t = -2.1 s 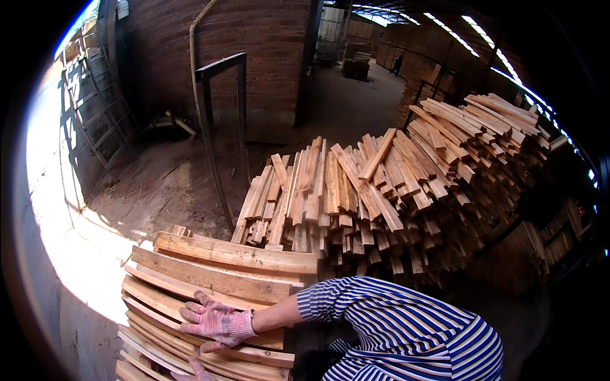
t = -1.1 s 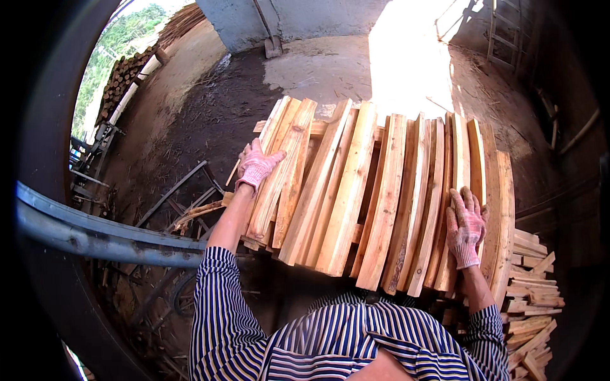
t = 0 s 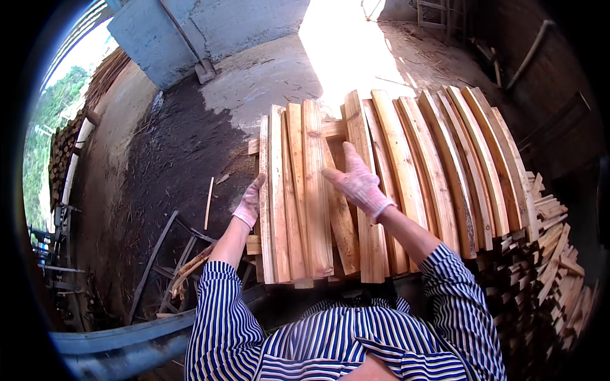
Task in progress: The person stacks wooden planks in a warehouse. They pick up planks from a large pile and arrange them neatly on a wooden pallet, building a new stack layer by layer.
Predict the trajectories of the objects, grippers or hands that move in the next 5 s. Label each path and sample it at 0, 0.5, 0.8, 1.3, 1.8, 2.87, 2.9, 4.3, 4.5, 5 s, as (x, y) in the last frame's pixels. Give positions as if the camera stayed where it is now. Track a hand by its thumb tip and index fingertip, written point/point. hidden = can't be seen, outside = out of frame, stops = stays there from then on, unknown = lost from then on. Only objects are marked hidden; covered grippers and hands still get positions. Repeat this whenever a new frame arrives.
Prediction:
pale wide wooden plank: (316, 189) (314, 180) (426, 163) (343, 191) (287, 202) (267, 203) (266, 203) (259, 205) stops
knotty wooden plank: hidden hidden hidden hidden hidden (388, 181) (379, 179) (277, 206) stops
tan wooden plank: hidden hidden hidden hidden hidden hidden hidden (398, 190) (393, 188) (318, 203)
left hand: (261, 176)/(276, 177) (293, 152)/(304, 154) (409, 126)/(407, 133) (332, 159)/(345, 162) (298, 186)/(274, 185) (280, 190)/(261, 186) (282, 189)/(262, 185) (265, 179)/(263, 175) (264, 181)/(265, 178) (266, 177)/(263, 173)
right hand: (323, 171)/(349, 143) (317, 162)/(308, 164) (429, 142)/(425, 143) (467, 147)/(476, 134) (456, 153)/(463, 138) (382, 176)/(392, 151) (376, 177)/(387, 150) (311, 192)/(325, 163) (380, 184)/(395, 162) (353, 174)/(370, 151)

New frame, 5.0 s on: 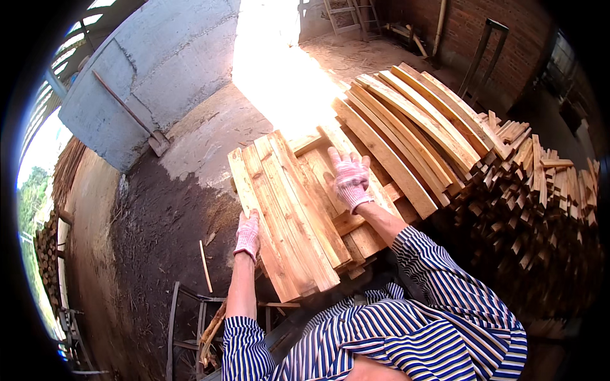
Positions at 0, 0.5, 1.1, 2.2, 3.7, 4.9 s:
long pale wooden plank: (386, 157) (371, 150) (321, 194) stops
yellowish wooden plank: hidden hidden (402, 139) (335, 182) stops
smooth pinkish wooden plank: hidden hidden hidden (384, 144) (351, 175) (351, 175)
narrow wooden plank: hidden hidden hidden hidden (407, 135) (363, 163)
left hand: (254, 207)/(249, 207) (246, 216)/(245, 213) (252, 211)/(251, 208) (246, 213)/(245, 212) stops
right hand: (327, 171)/(334, 145) (362, 146)/(360, 138) (389, 147)/(397, 116) (374, 146)/(374, 121) (400, 128)/(396, 115) (409, 130)/(406, 119)

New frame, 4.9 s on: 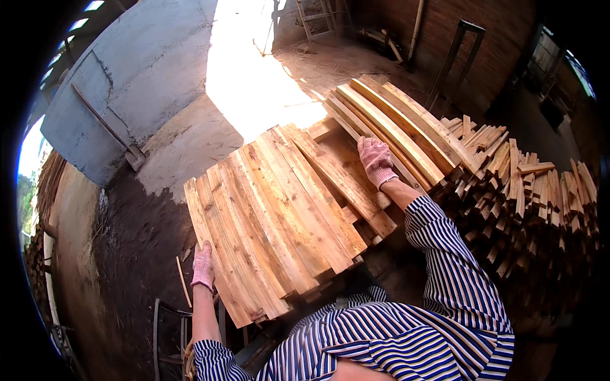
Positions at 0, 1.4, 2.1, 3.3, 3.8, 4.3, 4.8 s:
pale wide wooden plank: (213, 252) (210, 268) (209, 234) stops
reddish wooden plank: (341, 181) (336, 172) (329, 193) hidden hidden hidden hidden
small bunch of thin planks: hidden hidden hidden (383, 142) (374, 134) (332, 150) (312, 170)
orange-toned wooden plank: hidden hidden hidden hidden hidden (376, 152) (353, 164)
left hand: (205, 241)/(206, 239) (202, 237)/(216, 232) (203, 235)/(212, 238) (204, 210)/(187, 210) (359, 122)/(361, 129) (316, 121)/(330, 125) (298, 140)/(309, 148)
right hand: (365, 151)/(363, 139) (338, 168)/(336, 172) (328, 179)/(341, 163) (382, 147)/(381, 122) (377, 145)/(382, 118) (373, 149)/(370, 143) (376, 151)/(376, 134)

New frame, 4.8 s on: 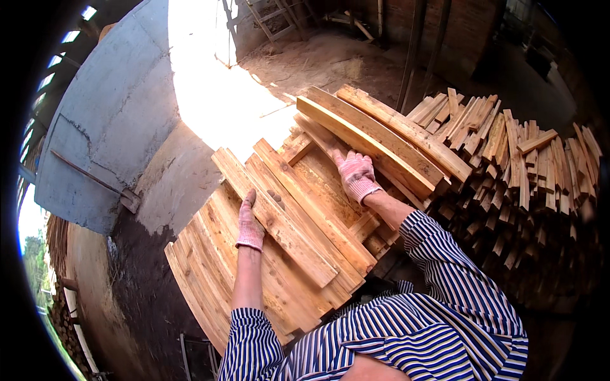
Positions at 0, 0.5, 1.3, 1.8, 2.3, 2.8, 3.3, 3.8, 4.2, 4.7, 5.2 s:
reddish-brown wooden plank: (353, 164) (352, 146) (327, 194) stops
thick pale wooden plank: hidden hidden hidden (363, 149) (341, 178) (346, 181) (347, 187) stops
golden wooden plank: hidden hidden hidden hidden (365, 156) (365, 156) (363, 158) (368, 152) (363, 175) stops
brownish wooden plank: hidden hidden hidden hidden (383, 144) (383, 144) (383, 144) (383, 144) (396, 144) (380, 154) (364, 163)
right hand: (345, 173)/(344, 151) (352, 153)/(335, 137) (320, 187)/(320, 171) (363, 155)/(360, 134) (341, 171)/(341, 159) (349, 185)/(356, 168) (359, 159)/(353, 149) (364, 157)/(359, 145) (386, 147)/(378, 136) (398, 132)/(388, 113) (399, 130)/(403, 120)

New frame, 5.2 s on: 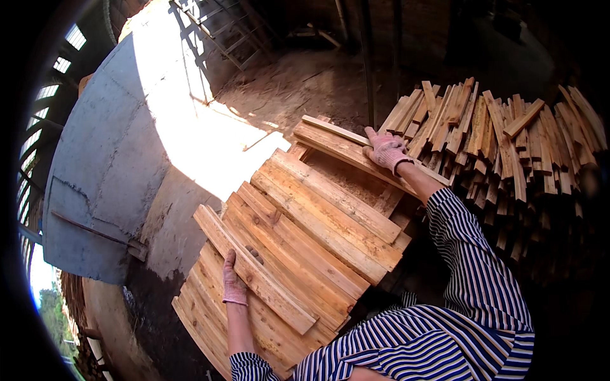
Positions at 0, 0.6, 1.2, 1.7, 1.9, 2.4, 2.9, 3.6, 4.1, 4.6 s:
small bunch of thin planks: (254, 269) (254, 267) (315, 196) (334, 195) (330, 193) (367, 172) (354, 169) stops
slender wooden plank: hidden hidden hidden hidden hidden (453, 192) (422, 226) (361, 155) stops
left hand: (230, 250)/(245, 248) (231, 248)/(247, 247) (267, 166)/(295, 161) (301, 174)/(317, 172) (301, 174)/(316, 172) (400, 166)/(388, 147) (371, 160)/(361, 155) (362, 169)/(346, 150) (353, 169)/(340, 150) (352, 171)/(340, 151)
right hand: (369, 152)/(373, 139) (348, 181)/(342, 159) (315, 197)/(314, 163) (366, 153)/(360, 137) (351, 167)/(345, 157) (456, 169)/(457, 159) (416, 222)/(437, 211) (351, 152)/(349, 135) (503, 181)/(522, 172) (512, 126)/(530, 127)

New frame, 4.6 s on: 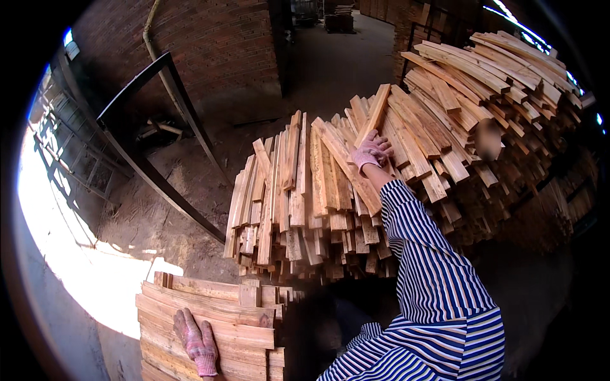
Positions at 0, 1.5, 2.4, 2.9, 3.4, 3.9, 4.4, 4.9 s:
bundle of wooden planks: hidden (106, 323) (191, 354) (193, 315) (212, 279) stops
bunch of pale planks: hidden hidden hidden hidden hidden (363, 165) (345, 164) (324, 207)
long tan wooden plank: hidden hidden hidden hidden hidden (385, 166) (369, 160) (369, 160)
left hand: (205, 324)/(184, 311) (97, 282)/(91, 254) (152, 331)/(176, 311) (193, 305)/(174, 307) (184, 304)/(167, 303) (330, 205)/(332, 203) (345, 210)/(346, 213) (313, 181)/(326, 189)
right hand: (356, 147)/(378, 131) (163, 341)/(127, 257) (205, 313)/(197, 299) (201, 289)/(189, 271) (255, 236)/(258, 204) (398, 201)/(401, 183) (362, 201)/(355, 187) (335, 238)/(342, 213)

